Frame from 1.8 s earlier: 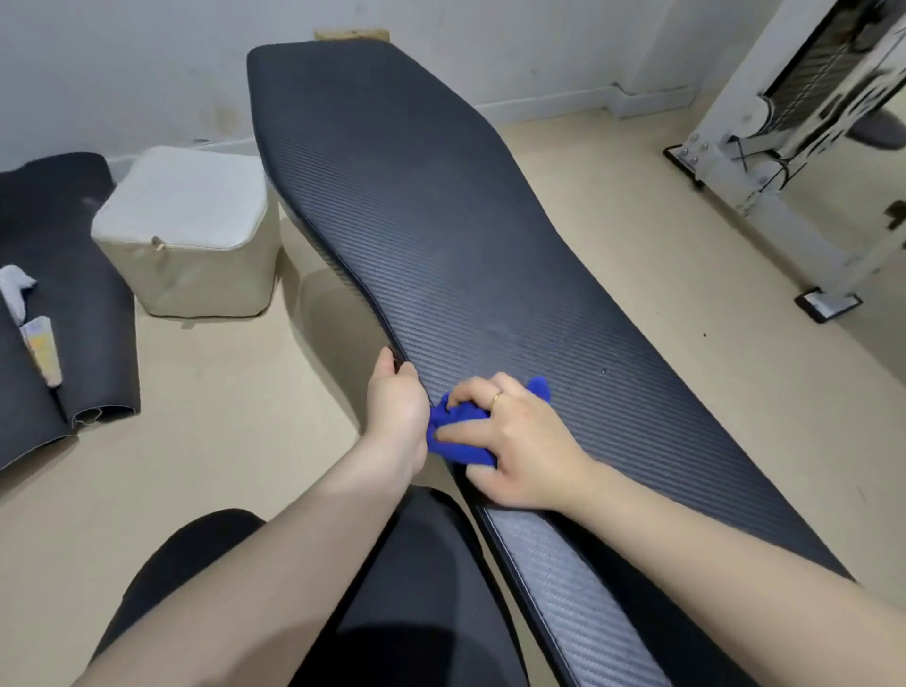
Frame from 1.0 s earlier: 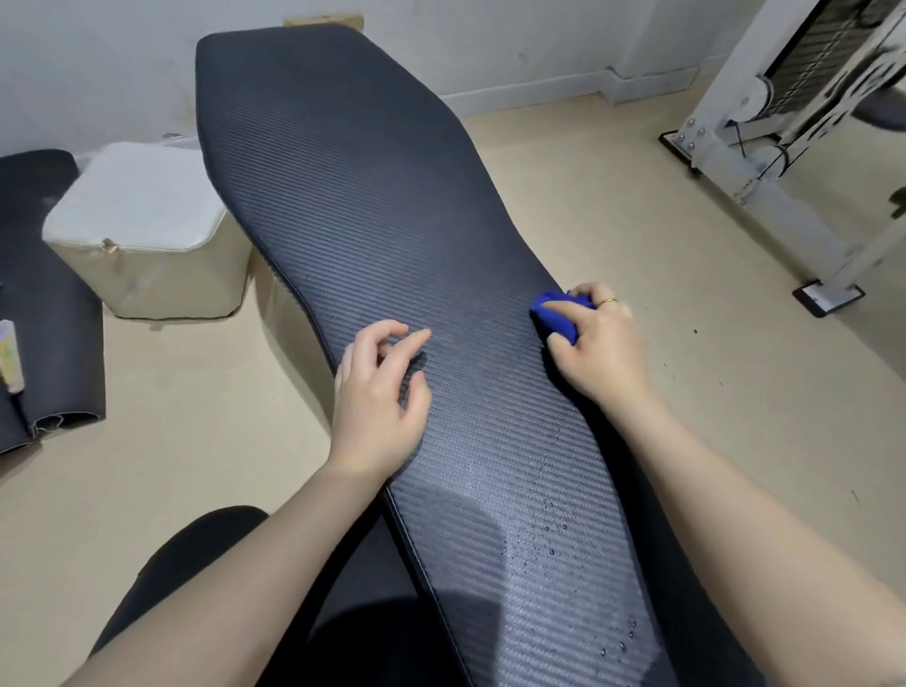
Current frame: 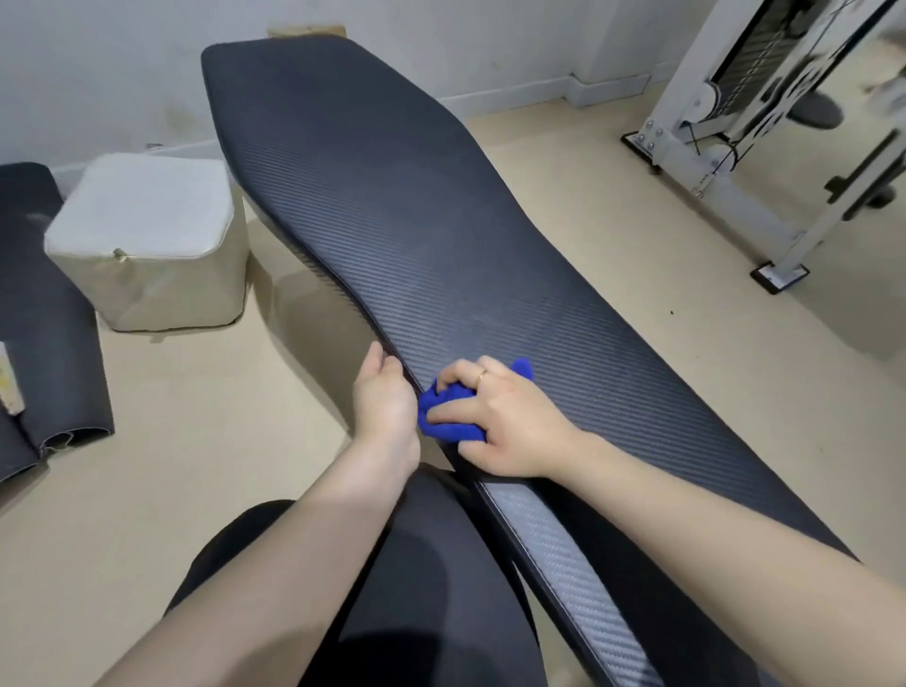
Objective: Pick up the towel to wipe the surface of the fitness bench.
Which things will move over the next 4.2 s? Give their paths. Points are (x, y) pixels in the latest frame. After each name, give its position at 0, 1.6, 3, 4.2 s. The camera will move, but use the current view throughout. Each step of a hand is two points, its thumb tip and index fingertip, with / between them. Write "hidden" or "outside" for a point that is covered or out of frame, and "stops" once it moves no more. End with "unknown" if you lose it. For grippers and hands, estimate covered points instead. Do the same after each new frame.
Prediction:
blue towel: (456, 408) (617, 413) (591, 458) (603, 544)
left hand: (398, 357)/(386, 342) (460, 399)/(427, 402) (547, 463)/(546, 437) (538, 449)/(547, 397)
right hand: (463, 439)/(431, 429) (607, 426)/(591, 392) (591, 487)/(550, 455) (594, 569)/(571, 517)

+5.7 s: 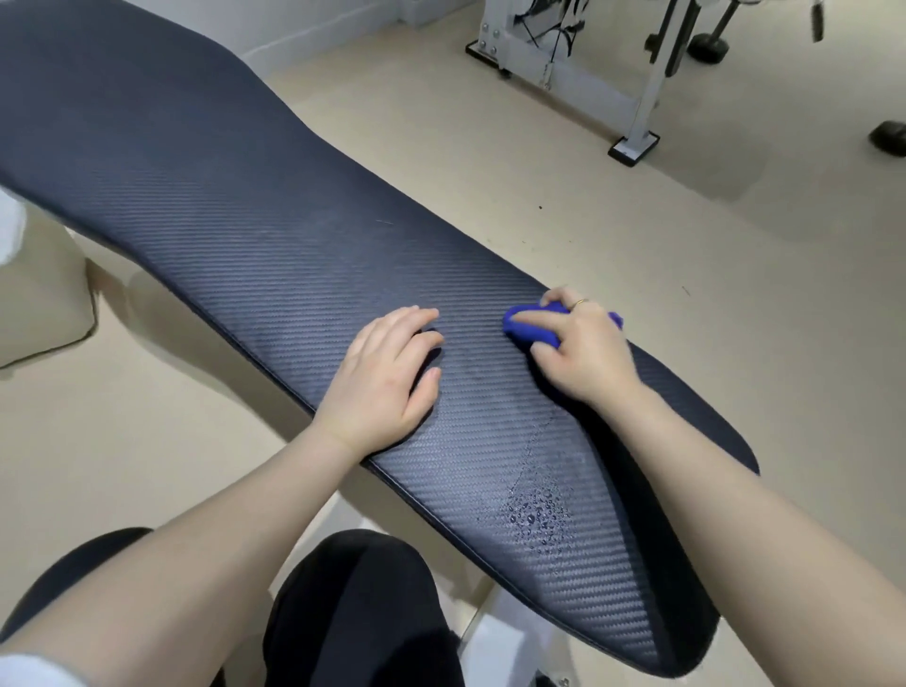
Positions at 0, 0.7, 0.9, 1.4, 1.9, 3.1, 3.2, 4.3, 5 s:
blue towel: (541, 323) (534, 434) (605, 402) (539, 465) (536, 527) (675, 397) (642, 428) (693, 461) (709, 603)
left hand: (433, 368)/(430, 348) (439, 375)/(436, 359) (447, 398)/(447, 381) (456, 471)/(465, 420) (457, 467)/(466, 416) (559, 468)/(542, 419) (555, 468)/(540, 421) (556, 472)/(544, 429) (566, 513)/(578, 474)
right hand: (538, 339)/(508, 322) (529, 459)/(500, 418) (586, 409)/(577, 376) (529, 493)/(509, 449) (531, 562)/(513, 511) (665, 409)/(644, 383) (633, 451)/(605, 413) (698, 480)/(680, 437) (718, 649)/(690, 602)

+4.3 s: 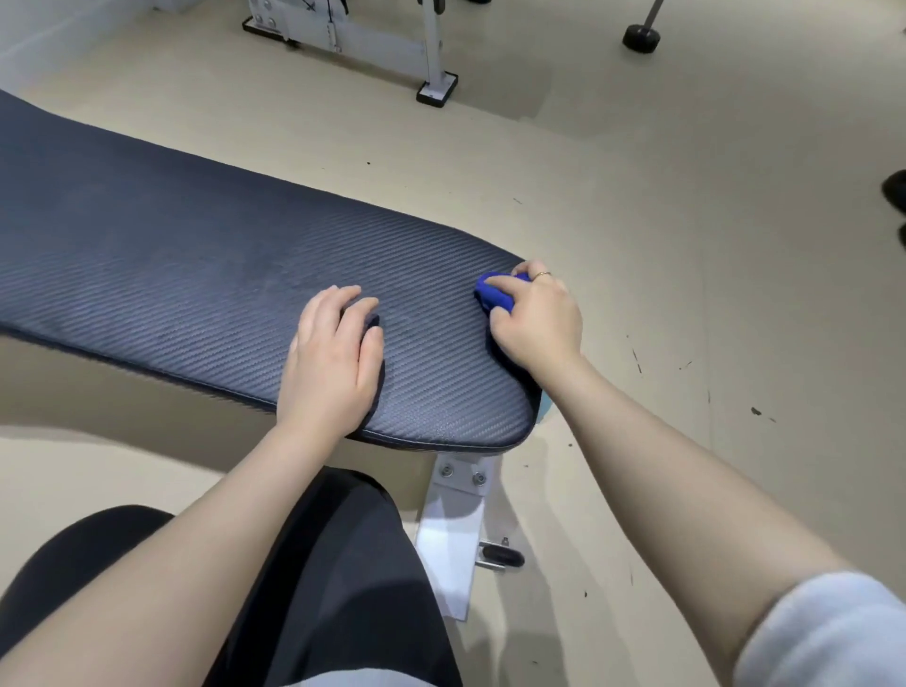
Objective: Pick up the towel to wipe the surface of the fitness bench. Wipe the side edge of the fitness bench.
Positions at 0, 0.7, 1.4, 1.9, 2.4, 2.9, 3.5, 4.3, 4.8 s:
blue towel: (500, 292) (528, 383) (566, 420) (545, 396) (552, 278) (467, 149) (526, 242) (497, 243) (451, 231)
left hand: (373, 324)/(369, 305) (370, 336)/(386, 315) (492, 285)/(515, 273) (496, 249)/(494, 251) (476, 223)/(495, 205) (453, 116)/(450, 153) (509, 234)/(516, 232) (462, 230)/(475, 251) (424, 215)/(439, 238)
right hand: (505, 303)/(488, 279) (537, 406)/(521, 392) (583, 443)/(601, 417) (555, 395)/(532, 367) (563, 274)/(540, 257) (507, 141)/(482, 130) (555, 233)/(555, 253) (516, 235)/(502, 255) (468, 231)/(460, 237)

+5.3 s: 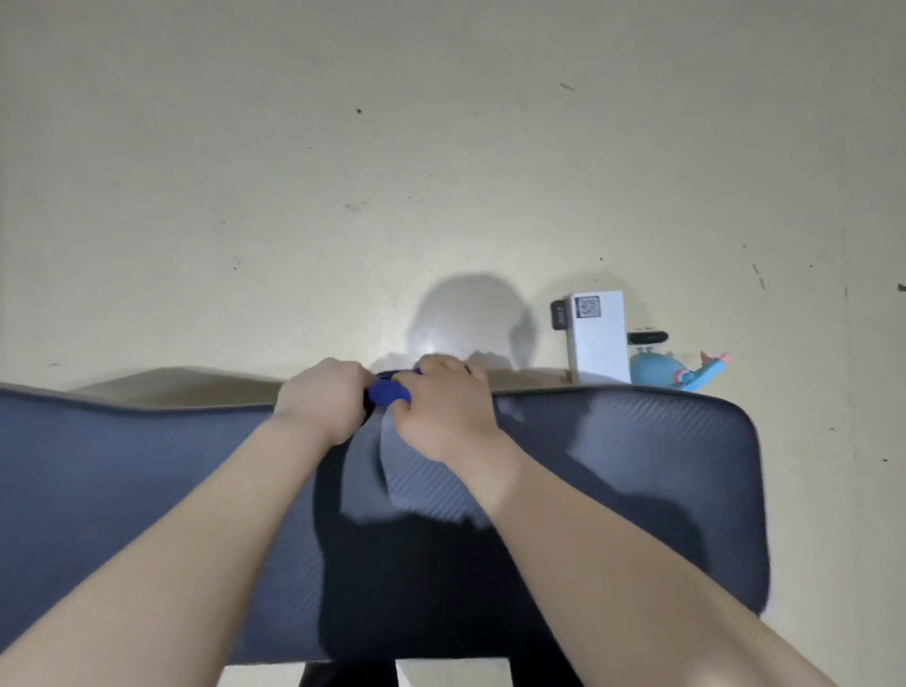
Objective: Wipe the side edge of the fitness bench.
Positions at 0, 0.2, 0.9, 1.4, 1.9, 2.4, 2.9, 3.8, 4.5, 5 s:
blue towel: (388, 390) (414, 389) (303, 396) (182, 404) (124, 405) (121, 397) (60, 390) outside outside outside
left hand: (359, 396)/(378, 395) (384, 395)/(405, 394) (265, 395)/(294, 389) (143, 398)/(171, 396) (82, 395)/(120, 392) (84, 389)/(117, 391) (37, 390)/(53, 386) outside outside outside
right hand: (401, 392)/(399, 387) (426, 389)/(418, 377) (298, 398)/(313, 379) (167, 407)/(188, 397) (117, 411)/(130, 388) (107, 409)/(137, 407) (44, 396)/(83, 399) outside outside outside

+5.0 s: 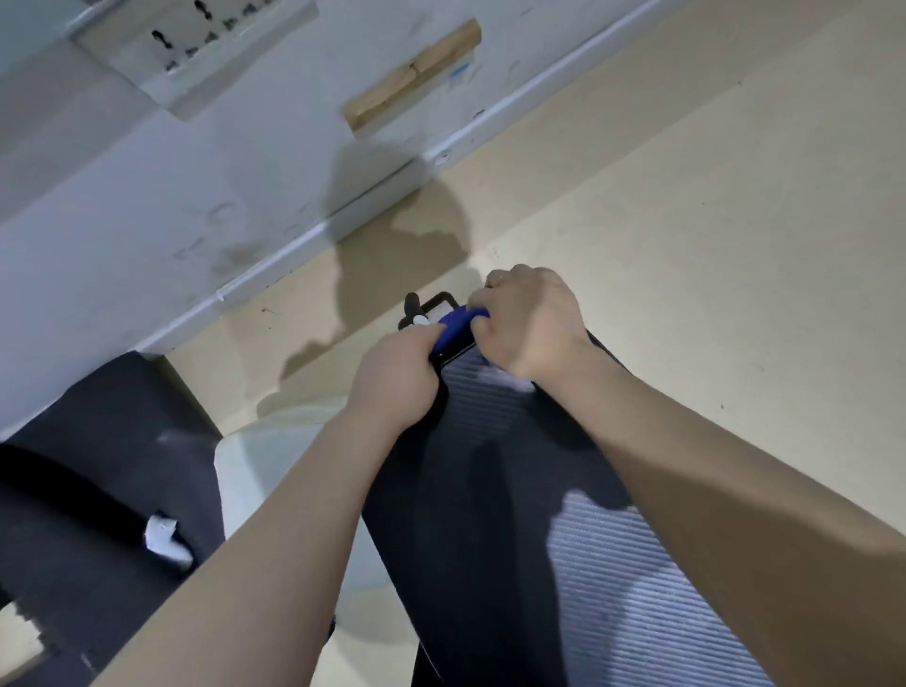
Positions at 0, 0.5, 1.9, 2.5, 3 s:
blue towel: (456, 329) (380, 387) outside (337, 495) (333, 510)
left hand: (417, 346)/(446, 345) (333, 429)/(373, 398) (186, 619)/(253, 634) (327, 454)/(345, 454) (305, 453)/(304, 474)
right hand: (477, 302)/(468, 310) (382, 403)/(401, 404) outside/(308, 665) (349, 515)/(346, 502) (334, 543)/(323, 525)

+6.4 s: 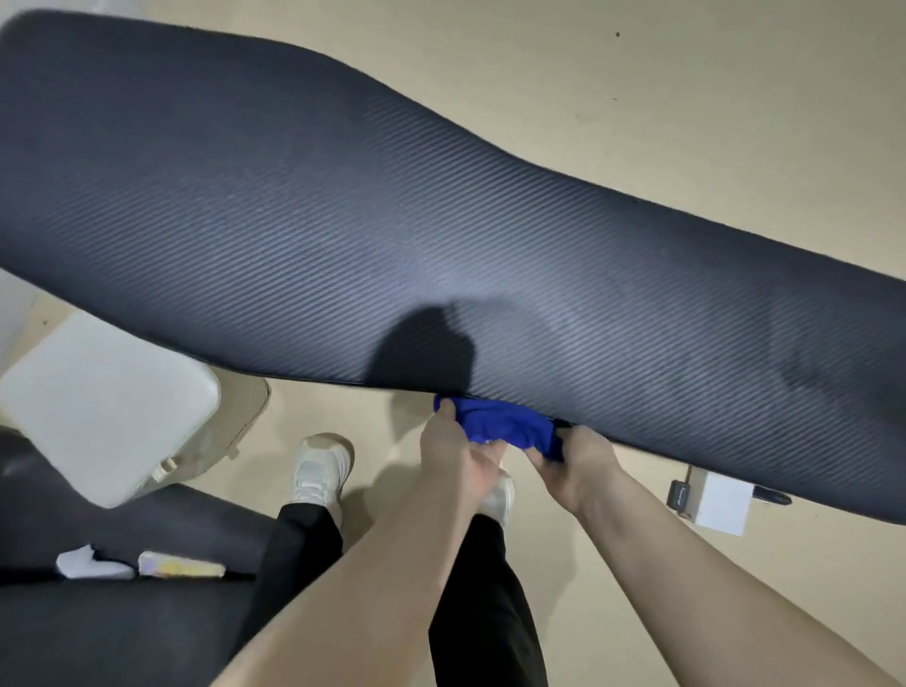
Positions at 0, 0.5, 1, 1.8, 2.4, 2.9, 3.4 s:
blue towel: (503, 424) (551, 441) (497, 428) (663, 471) (807, 516) (867, 524) outside
right hand: (540, 439)/(528, 415) (585, 460)/(578, 441) (538, 452)/(539, 432) (692, 496)/(683, 463) (828, 529)/(842, 519) (873, 534)/(893, 526) outside

